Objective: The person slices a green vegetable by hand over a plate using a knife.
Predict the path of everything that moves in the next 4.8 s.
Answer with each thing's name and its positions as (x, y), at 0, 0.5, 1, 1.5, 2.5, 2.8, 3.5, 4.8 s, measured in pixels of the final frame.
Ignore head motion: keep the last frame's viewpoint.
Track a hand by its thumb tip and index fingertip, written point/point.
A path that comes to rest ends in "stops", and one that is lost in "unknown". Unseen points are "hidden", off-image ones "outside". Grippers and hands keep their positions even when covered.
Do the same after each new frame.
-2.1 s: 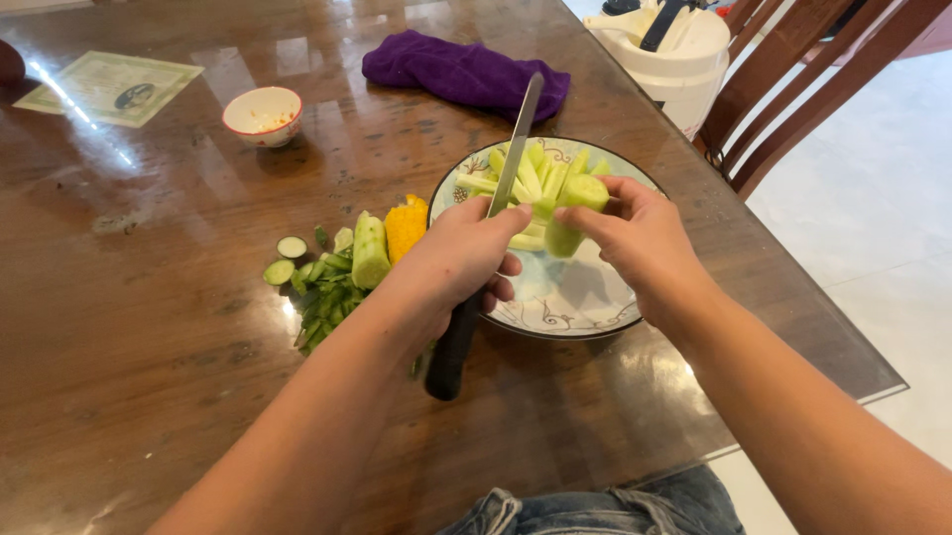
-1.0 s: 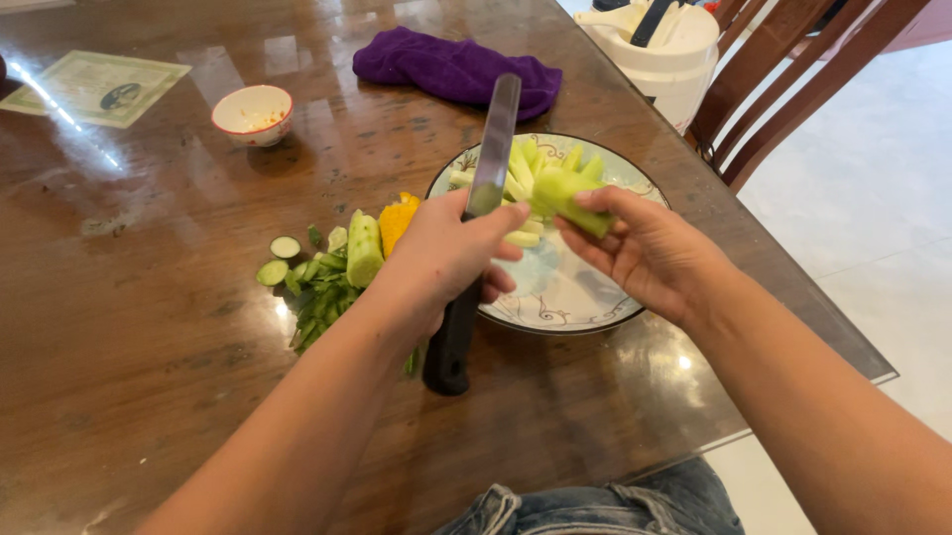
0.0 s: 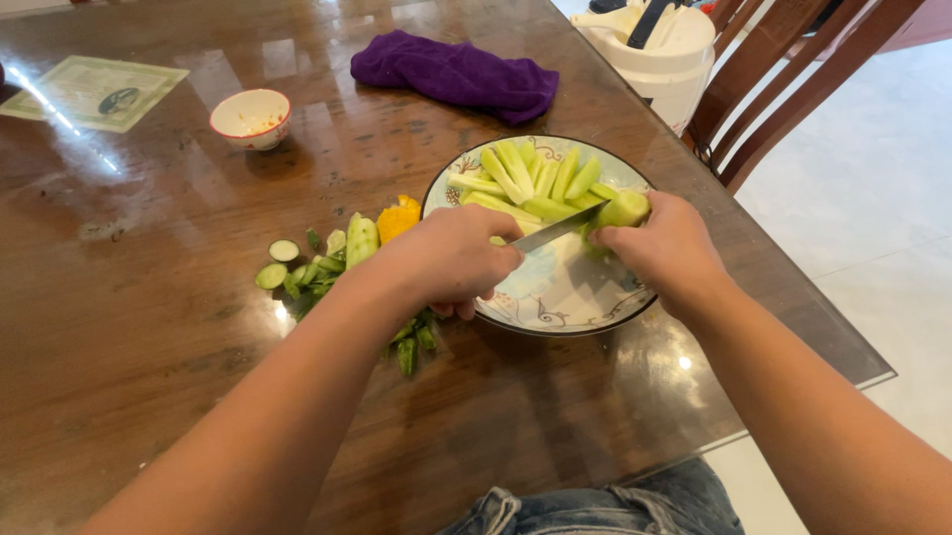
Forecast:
black-handled kitchen knife: (503, 256) (495, 236) (491, 234) (507, 241) (516, 256) (514, 258) (512, 260) (510, 269)
peeled cucumber piece: (616, 217) (616, 211) (588, 232) (574, 234) (562, 235) stops
left hand: (515, 256)/(517, 247) (495, 241)/(501, 235) (489, 241)/(498, 249) (525, 234)/(525, 233) (519, 251)/(508, 250) (518, 262)/(500, 263) (506, 278)/(491, 270) (498, 279)/(500, 265)
right hand: (596, 238)/(605, 220) (595, 227)/(600, 207) (576, 260)/(577, 224) (579, 226)/(597, 213) (582, 215)/(583, 219) stops

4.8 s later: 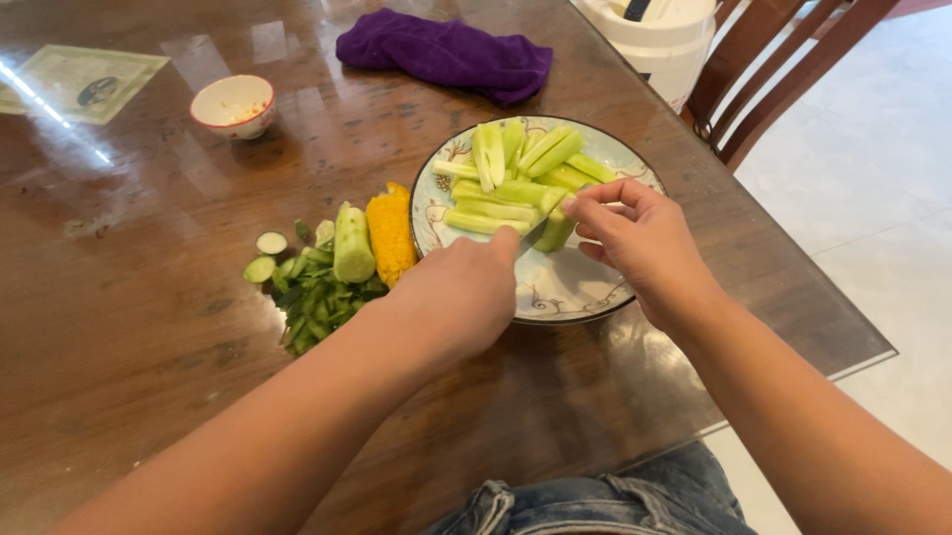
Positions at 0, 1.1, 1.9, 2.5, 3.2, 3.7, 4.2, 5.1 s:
black-handled kitchen knife: (506, 263) (482, 285) (451, 300) (456, 217) (456, 217) (473, 212) (492, 216) (536, 211)
peeled cucumber piece: (556, 221) (562, 217) (584, 199) (540, 194) (518, 220) (557, 200) (574, 181) (575, 146)
left hand: (493, 274)/(495, 259) (468, 302)/(477, 287) (460, 301)/(447, 319) (505, 194)/(494, 199) (497, 202)/(492, 198) (507, 192)/(512, 198) (520, 204)/(515, 227) (593, 166)/(547, 145)
right hand: (574, 203)/(579, 206) (550, 209)/(573, 184) (619, 162)/(601, 180) (553, 199)/(545, 187) (517, 189)/(502, 219) (566, 173)/(532, 201) (582, 161)/(565, 183) (584, 150)/(585, 153)

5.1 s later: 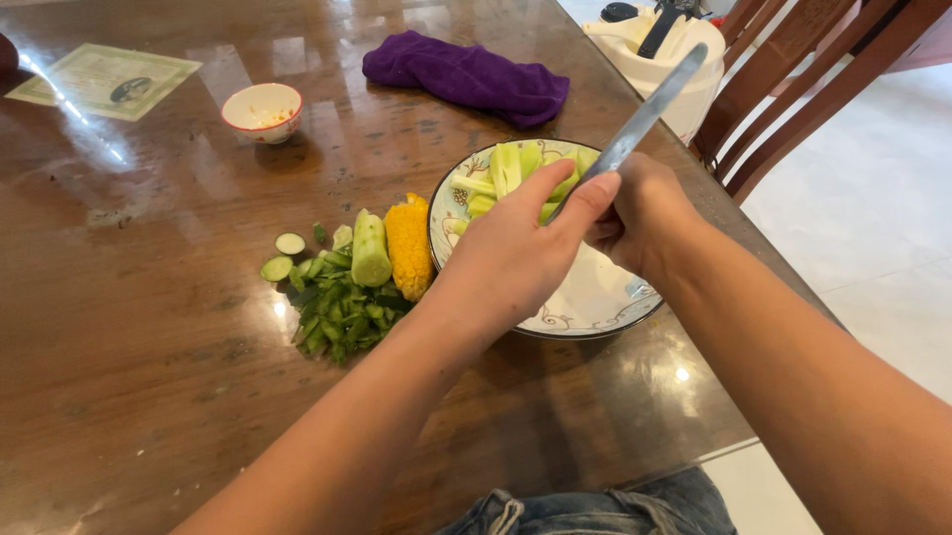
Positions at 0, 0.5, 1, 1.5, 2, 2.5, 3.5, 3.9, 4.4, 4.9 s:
black-handled kitchen knife: (553, 220) (552, 222) (554, 218) (551, 189) (539, 215) (533, 208) (498, 228) (486, 214) (522, 199) (569, 206)
peeled cucumber piece: (589, 163) (591, 156) (583, 153) (565, 150) (579, 149) (567, 170) (588, 191) (592, 183) (592, 162) (573, 163)
left hand: (612, 178)/(566, 159) (606, 191)/(565, 168) (609, 186)/(563, 164) (596, 168)/(542, 143) (544, 245)/(527, 150) (535, 234)/(523, 143) (534, 218)/(516, 224) (521, 184)/(501, 199) (557, 135)/(551, 198) (604, 164)/(589, 178)
right hand: (597, 168)/(598, 170) (611, 140)/(599, 155) (608, 136)/(594, 156) (592, 172)/(594, 169) (586, 149)/(576, 156) (577, 151)/(565, 171) (594, 168)/(579, 185) (595, 164)/(578, 181) (588, 148)/(590, 162) (582, 148)/(570, 167)

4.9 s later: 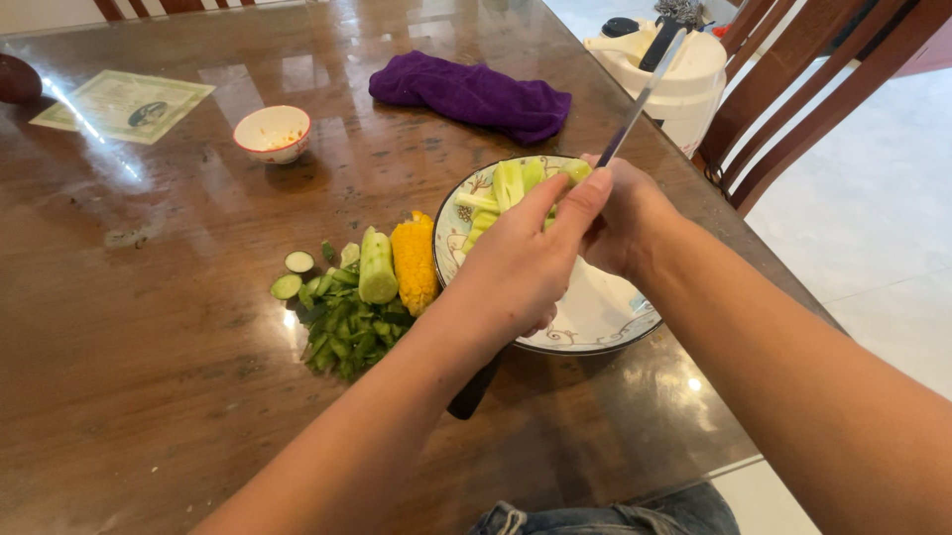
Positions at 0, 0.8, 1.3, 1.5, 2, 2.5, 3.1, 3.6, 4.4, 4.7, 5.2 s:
black-handled kitchen knife: (571, 215) (570, 209) (572, 204) (572, 203) (571, 200) (575, 192) (567, 195) (560, 214) (545, 219) (540, 217) (530, 223)
peeled cucumber piece: (577, 172) (580, 163) (586, 158) (585, 157) (583, 152) (583, 148) (576, 157) (572, 170) (558, 183) (555, 186) (541, 196)
left hand: (604, 175)/(591, 187) (601, 175)/(565, 166) (597, 169)/(577, 161) (604, 168)/(569, 155) (606, 161)/(571, 152) (612, 152)/(565, 134) (611, 173)/(552, 150) (557, 254)/(534, 150) (540, 253)/(518, 161) (537, 253)/(518, 164) (524, 261)/(503, 172)
right hand: (585, 158)/(574, 177) (588, 149)/(579, 155) (593, 165)/(588, 167) (594, 166)/(590, 165) (589, 152)/(584, 158) (591, 144)/(588, 151) (589, 160)/(585, 160) (582, 175)/(588, 174) (564, 181)/(565, 182) (568, 185)/(564, 187) (562, 189)/(567, 194)

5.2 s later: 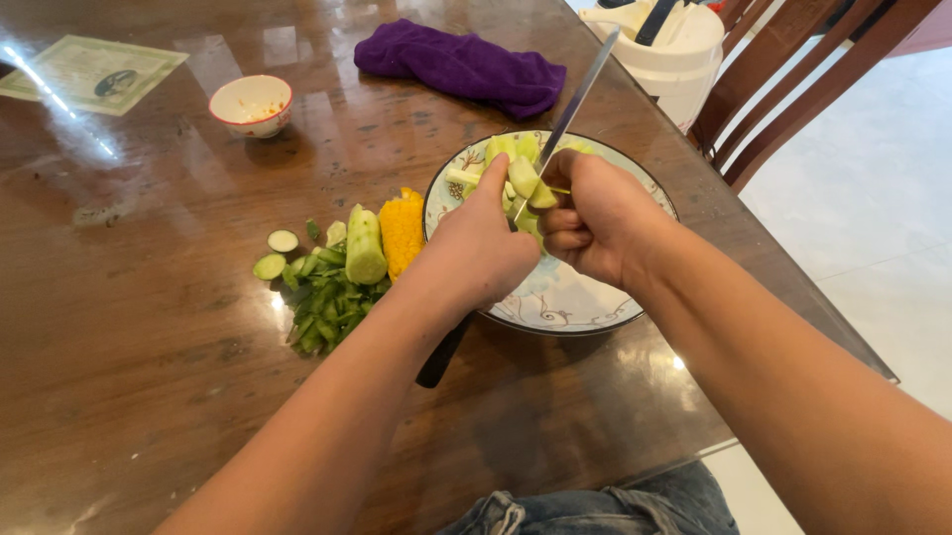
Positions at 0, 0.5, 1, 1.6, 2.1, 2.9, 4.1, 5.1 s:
black-handled kitchen knife: (519, 210) (468, 203) (475, 232) (478, 230) (464, 229) (431, 232) (471, 240) (475, 208)
peeled cucumber piece: (531, 181) (480, 176) (481, 185) (489, 187) (488, 190) (527, 180) (561, 185) hidden
peeled cucumber half: hidden hidden hidden hidden hidden (545, 236) (556, 239) (551, 183)
left hand: (514, 250)/(491, 155) (495, 229)/(435, 152) (515, 265)/(484, 189) (514, 260)/(488, 174) (500, 249)/(491, 191) (468, 236)/(425, 199) (491, 228)/(498, 253) (479, 131)/(503, 184)
right hand: (553, 174)/(558, 179) (502, 135)/(492, 204) (474, 193)/(489, 241) (474, 195)/(500, 236) (485, 198)/(496, 228) (530, 188)/(546, 212) (568, 265)/(575, 232) (552, 164)/(541, 184)

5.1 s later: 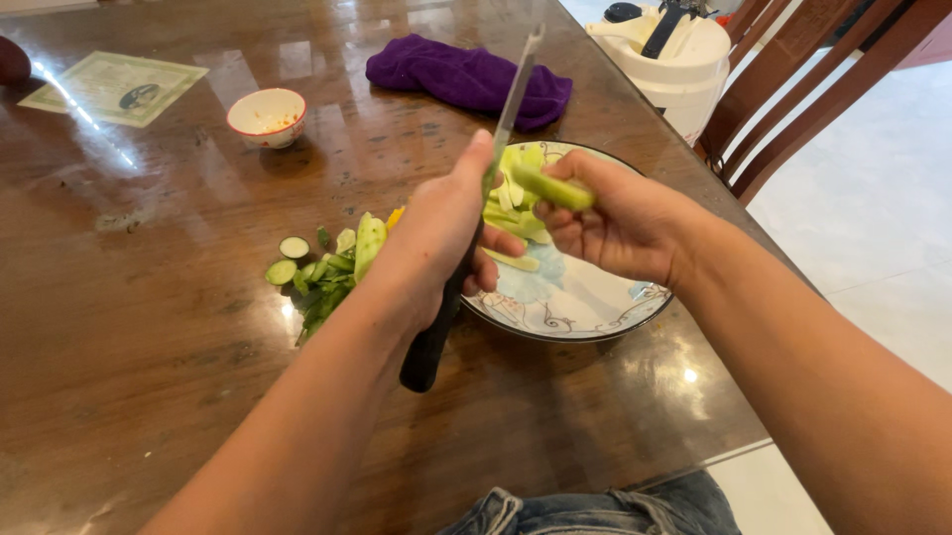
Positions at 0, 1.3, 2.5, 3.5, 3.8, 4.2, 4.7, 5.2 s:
black-handled kitchen knife: (478, 211) (550, 202) (544, 205) (520, 208) (522, 207) (520, 212) (517, 216) (512, 214)
peeled cucumber half: (552, 187) (562, 153) (560, 160) (536, 165) (535, 164) (563, 161) (546, 168) (541, 183)
left hand: (481, 137)/(505, 188) (584, 164)/(544, 161) (584, 163)/(540, 156) (584, 166)/(516, 152) (579, 164)/(531, 165) (549, 247)/(517, 145) (531, 238)/(511, 160) (529, 232)/(510, 164)
right hand: (553, 169)/(543, 189) (579, 140)/(584, 158) (582, 174)/(585, 170) (557, 185)/(574, 176) (559, 178)/(565, 178) (568, 162)/(569, 164) (548, 151)/(544, 180) (544, 172)/(542, 189)

